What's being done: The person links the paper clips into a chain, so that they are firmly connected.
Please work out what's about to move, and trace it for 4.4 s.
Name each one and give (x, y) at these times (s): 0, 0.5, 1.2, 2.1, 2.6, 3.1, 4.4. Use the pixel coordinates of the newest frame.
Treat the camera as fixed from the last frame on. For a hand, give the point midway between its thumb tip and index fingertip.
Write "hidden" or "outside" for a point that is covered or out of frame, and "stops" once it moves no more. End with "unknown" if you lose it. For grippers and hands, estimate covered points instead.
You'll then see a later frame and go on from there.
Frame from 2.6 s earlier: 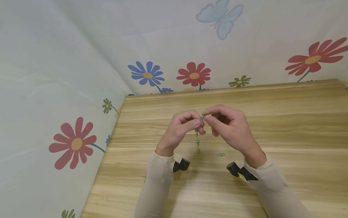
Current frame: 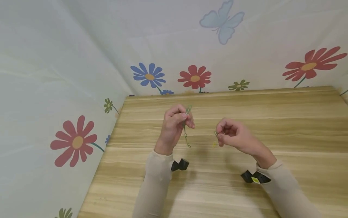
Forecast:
paper clip chain: (185, 128) (194, 131) (193, 130) (195, 135) (196, 136) (192, 133) (200, 142)
green paper clip: (216, 134) (206, 116) (205, 110) (206, 113) (205, 114) (211, 111) (207, 119)
left hand: (183, 116) (191, 119) (193, 116) (194, 121) (194, 122) (193, 123) (203, 124)
right hand: (213, 136) (204, 117) (200, 110) (205, 112) (205, 113) (210, 111) (206, 115)

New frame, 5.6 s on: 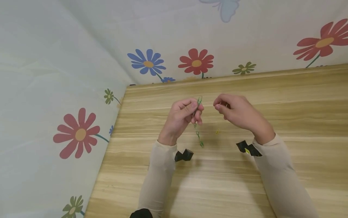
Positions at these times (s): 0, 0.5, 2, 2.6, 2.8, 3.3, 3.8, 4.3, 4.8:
paper clip chain: (196, 126) (186, 119) (198, 130) (195, 129) (194, 130) (200, 137) (204, 136) (204, 135) (221, 113)
green paper clip: (200, 101) (187, 95) (211, 111) (207, 107) (208, 109) (214, 116) (222, 110) (231, 104) (241, 97)
yellow paper clip: (216, 132) hidden (214, 108) (213, 106) (215, 107) (219, 112) (218, 112) (215, 110) (253, 88)
left hand: (195, 107) (184, 101) (205, 116) (200, 113) (200, 115) (209, 121) (210, 119) stops
right hand: (210, 108) (213, 130) (212, 109) (213, 107) (215, 107) (220, 109) (218, 109) (212, 112) (245, 93)

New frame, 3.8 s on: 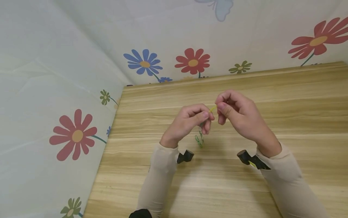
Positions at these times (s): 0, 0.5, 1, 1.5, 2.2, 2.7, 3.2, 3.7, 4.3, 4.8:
paper clip chain: (200, 133) (200, 132) (217, 110) (249, 94) (263, 101) (242, 114) (231, 113) (226, 111) (210, 118) (214, 124)
green paper clip: (217, 108) (226, 101) (235, 94) (292, 73) hidden hidden hidden hidden hidden hidden
yellow paper clip: (213, 109) (211, 108) (247, 85) (310, 65) (334, 64) (255, 88) (237, 102) (234, 101) (227, 101) (221, 101)
left hand: (206, 117) (206, 115) (207, 117) (205, 115) (202, 113) (192, 105) (182, 99) (180, 97) (174, 97) (199, 102)
right hand: (213, 106) (208, 110) (240, 90) (298, 70) (324, 69) (251, 90) (232, 103) (229, 103) (212, 119) (217, 100)

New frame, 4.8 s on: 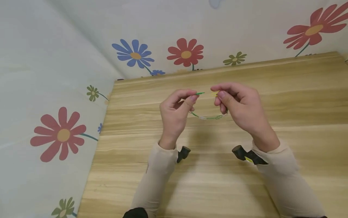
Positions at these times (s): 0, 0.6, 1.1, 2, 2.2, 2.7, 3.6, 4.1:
paper clip chain: (208, 117) (210, 114) (206, 97) (204, 101) (202, 108) (205, 109) (205, 91) (204, 92)
yellow paper clip: (215, 94) (212, 97) (216, 89) (220, 93) (217, 105) (207, 102) (213, 85) (218, 83)
left hand: (192, 96) (194, 100) (177, 92) (176, 88) (179, 86) (193, 102) (180, 90) (176, 88)
right hand: (211, 93) (213, 94) (230, 86) (221, 94) (213, 100) (220, 105) (223, 90) (224, 91)

